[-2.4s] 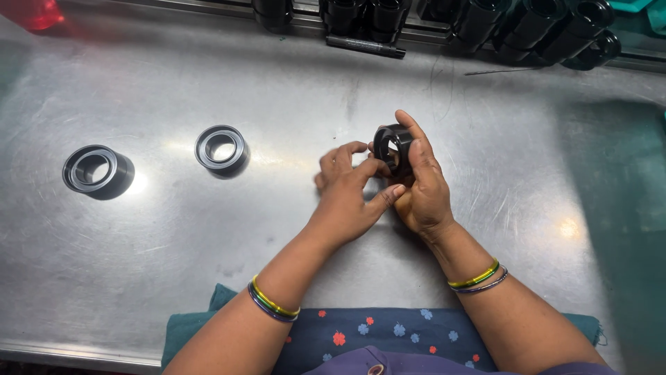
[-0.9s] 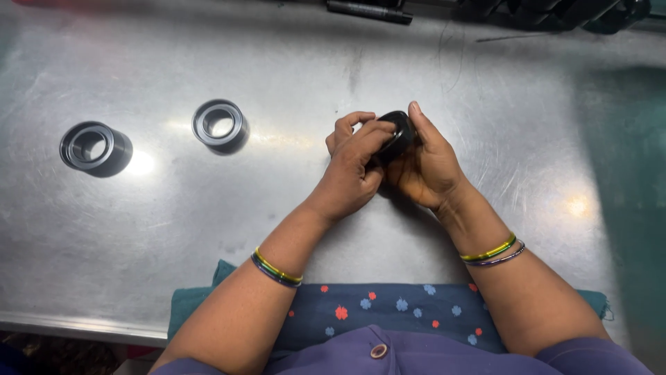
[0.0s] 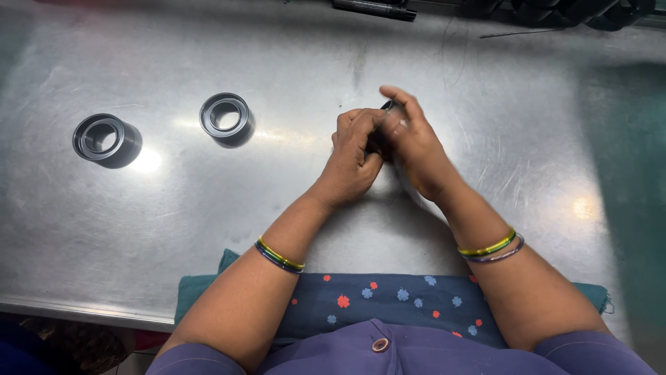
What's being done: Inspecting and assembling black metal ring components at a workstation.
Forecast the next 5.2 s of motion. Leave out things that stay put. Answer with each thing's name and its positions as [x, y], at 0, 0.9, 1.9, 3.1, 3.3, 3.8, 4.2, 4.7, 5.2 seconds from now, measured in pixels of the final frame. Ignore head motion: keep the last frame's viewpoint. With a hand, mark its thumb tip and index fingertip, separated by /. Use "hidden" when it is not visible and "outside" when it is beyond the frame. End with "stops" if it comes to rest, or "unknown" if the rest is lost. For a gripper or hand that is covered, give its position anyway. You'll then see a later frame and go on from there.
black metal ring: [383, 127] [369, 129] [465, 83] [522, 82] stops
black metal ring: [226, 118] [226, 118] [203, 105] [386, 126] [384, 124] [387, 118] [372, 114] [358, 119] [422, 80]
left hand: [374, 159]/[387, 117] [334, 106]/[363, 126] [241, 105]/[193, 99] [370, 162]/[384, 122] [373, 154]/[383, 114] [376, 146]/[388, 121] [337, 92]/[363, 111] [316, 94]/[371, 88] [249, 91]/[205, 69]
right hand: [392, 114]/[380, 107] [383, 117]/[372, 126] [456, 95]/[463, 87] [399, 102]/[370, 110] [395, 107]/[376, 99] [387, 106]/[375, 95] [386, 104]/[373, 111] [363, 135]/[357, 113] [415, 104]/[411, 88]

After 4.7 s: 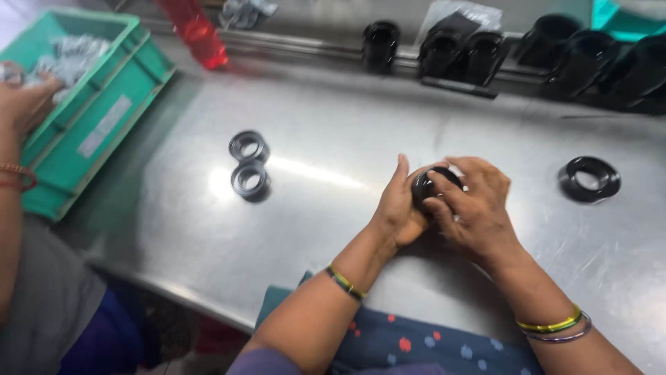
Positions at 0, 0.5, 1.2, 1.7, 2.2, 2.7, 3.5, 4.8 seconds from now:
black metal ring: [435, 187] [493, 169] [606, 187] stops
black metal ring: [250, 180] [250, 180] [293, 178] stops
black metal ring: [248, 147] [248, 147] [341, 159] [422, 158] [473, 176] [476, 185] [462, 183] [533, 178]
left hand: [397, 158]/[445, 165] [338, 142]/[310, 118] [345, 175]/[339, 164] [426, 170]/[420, 163] [440, 204]/[457, 179] [439, 213]/[463, 189] [446, 206]/[456, 193] [402, 163]/[384, 140]
right hand: [432, 202]/[431, 183] [481, 189]/[480, 174] [470, 194]/[448, 173] [459, 175]/[444, 169] [444, 189]/[467, 156] [483, 173]/[455, 174] [466, 181]/[457, 173] [473, 195]/[474, 180]

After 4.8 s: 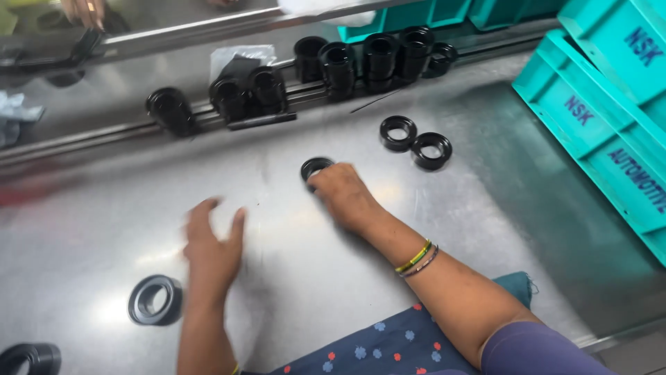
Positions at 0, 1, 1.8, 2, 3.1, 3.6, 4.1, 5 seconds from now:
black metal ring: [155, 300] [266, 210] [288, 206] [290, 209] [274, 219] [291, 183] [352, 122] [394, 103]
black metal ring: [317, 172] [352, 129] [352, 129] [352, 129] [352, 129] [352, 129] [352, 129] [396, 116]
left hand: [237, 214]/[212, 204] [273, 226]/[268, 206] [297, 237]/[295, 206] [294, 236]/[292, 198] [247, 211]/[271, 201] [222, 209]/[269, 187] [268, 199]/[265, 187] [265, 200]/[263, 191]
right hand: [315, 197]/[306, 186] [292, 192]/[287, 187] [277, 214]/[273, 185] [291, 188]/[280, 198] [287, 242]/[290, 223] [298, 201]/[286, 185] [349, 138]/[346, 107] [379, 114]/[384, 91]

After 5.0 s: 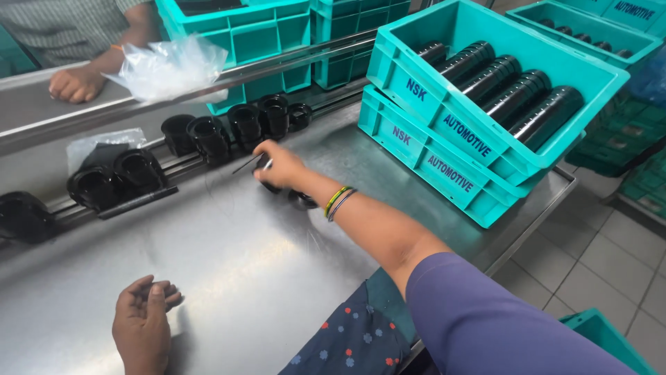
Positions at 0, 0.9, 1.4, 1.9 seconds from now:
black metal ring: [305, 198] [305, 198] [305, 198] [289, 184]
black metal ring: [273, 179] [439, 13] hidden hidden
black metal ring: [266, 161] outside hidden hidden
black metal ring: [270, 171] [437, 4] hidden hidden
right hand: [257, 173]/[256, 154] [428, 10]/outside unknown

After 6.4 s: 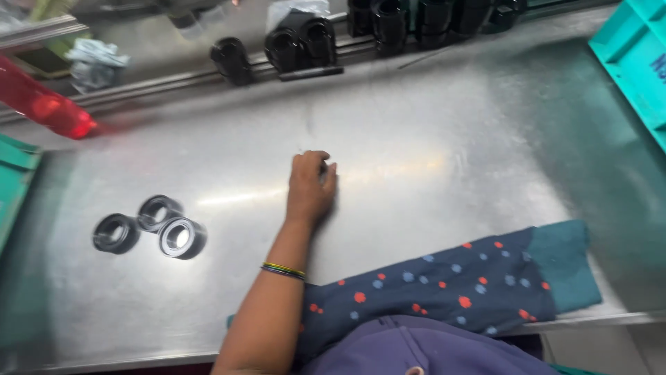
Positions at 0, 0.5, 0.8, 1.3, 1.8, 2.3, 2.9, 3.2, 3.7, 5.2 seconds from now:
black metal ring: [115, 233] [115, 233] [115, 233] [115, 233] [147, 236] [213, 185] stops
black metal ring: [159, 214] [159, 214] [159, 214] [159, 214] [184, 215] [258, 178] [299, 151] [326, 151] [340, 158] [314, 161]
black metal ring: [182, 239] [182, 239] [182, 239] [182, 239] [215, 239] [257, 223] stops
left hand: [334, 166]/[328, 158] [343, 168]/[336, 160] [336, 163]/[328, 153] [224, 172]/[206, 168] [207, 207]/[168, 209] [277, 183]/[260, 173] [319, 164]/[313, 149] [333, 182]/[339, 149] [349, 190]/[352, 153] [290, 154]/[316, 163]

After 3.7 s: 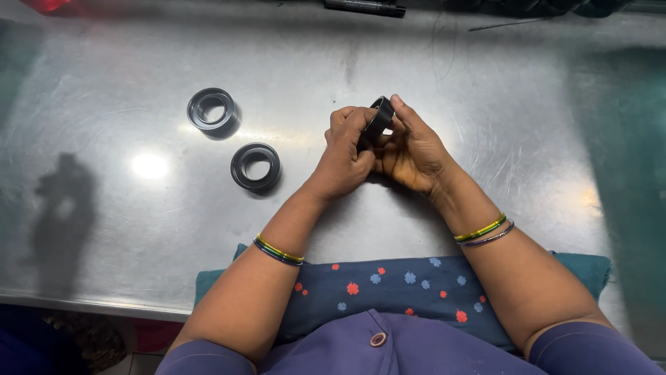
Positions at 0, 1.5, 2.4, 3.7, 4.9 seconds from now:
black metal ring: [212, 110] [212, 110] [212, 110] [338, 106] [357, 118]
black metal ring: [377, 121] [350, 117] [393, 105] [476, 99] [476, 99]
left hand: [368, 156]/[384, 116] [315, 98]/[344, 118] [309, 102]/[271, 72] [341, 135]/[346, 111] [359, 147]/[367, 111]
right hand: [395, 99]/[365, 117] [380, 109]/[368, 116] [393, 121]/[394, 104] [372, 97]/[337, 123] [365, 113]/[359, 95]

